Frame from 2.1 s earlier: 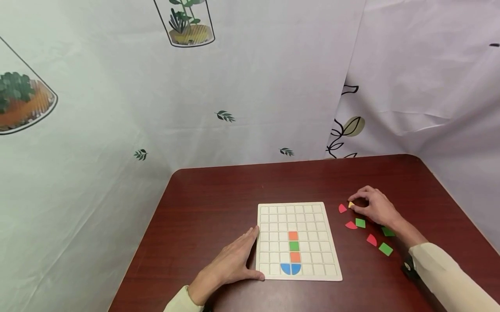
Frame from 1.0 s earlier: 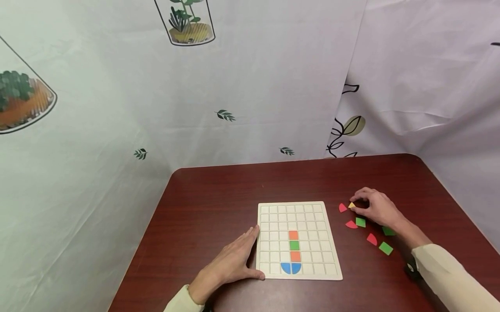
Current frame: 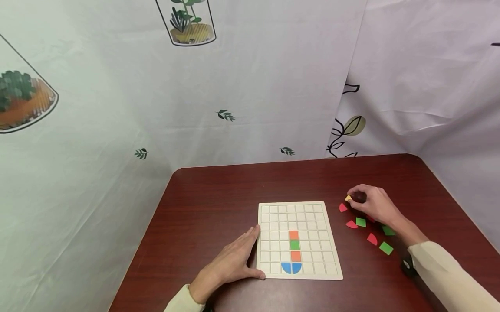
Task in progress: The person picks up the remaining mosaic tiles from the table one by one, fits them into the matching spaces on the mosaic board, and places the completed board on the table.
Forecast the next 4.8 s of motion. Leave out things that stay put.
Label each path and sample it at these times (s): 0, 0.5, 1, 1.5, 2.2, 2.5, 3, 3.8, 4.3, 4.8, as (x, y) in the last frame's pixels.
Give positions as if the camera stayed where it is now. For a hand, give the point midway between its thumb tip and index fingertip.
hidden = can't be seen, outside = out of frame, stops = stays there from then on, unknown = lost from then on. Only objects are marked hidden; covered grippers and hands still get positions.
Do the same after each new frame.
yellow triangle tile: (348, 198) (322, 199) (301, 205) (292, 212) stops
right hand: (348, 201) (322, 201) (298, 209) (290, 216) stops

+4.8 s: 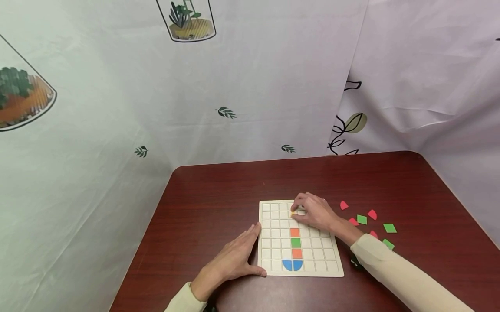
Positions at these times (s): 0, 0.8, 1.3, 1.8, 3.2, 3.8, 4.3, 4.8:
right hand: (289, 217) (289, 218) (290, 212) (302, 200) (349, 200) (356, 210) (359, 215) (361, 220)

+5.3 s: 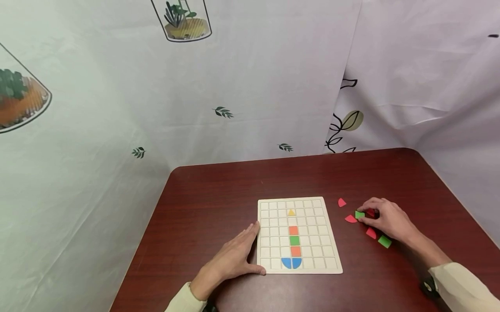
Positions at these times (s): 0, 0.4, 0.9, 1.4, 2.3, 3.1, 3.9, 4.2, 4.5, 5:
green square tile: (360, 214) (360, 214) (357, 205) (349, 200) (323, 206) (306, 224) (303, 230) stops
right hand: (358, 219) (358, 217) (357, 210) (349, 203) (321, 210) (303, 229) (299, 234) stops

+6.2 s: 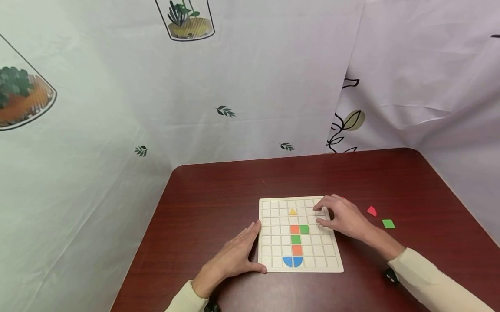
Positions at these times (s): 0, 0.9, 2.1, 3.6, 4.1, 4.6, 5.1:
right hand: (314, 219) (350, 199) (378, 211) (388, 228) stops

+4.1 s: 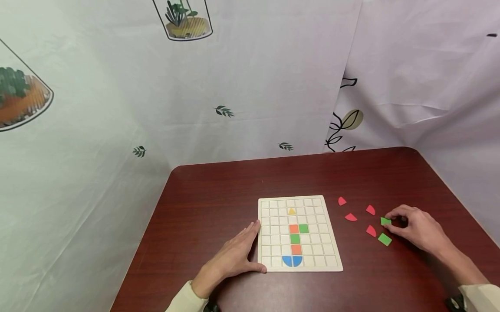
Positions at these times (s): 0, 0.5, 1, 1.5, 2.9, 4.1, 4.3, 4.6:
green square tile: (386, 222) (386, 222) (386, 222) (386, 220) (347, 201) (303, 211) (299, 214) (293, 219)
right hand: (386, 226) (387, 227) (387, 226) (388, 225) (347, 205) (301, 214) (295, 218) (290, 222)

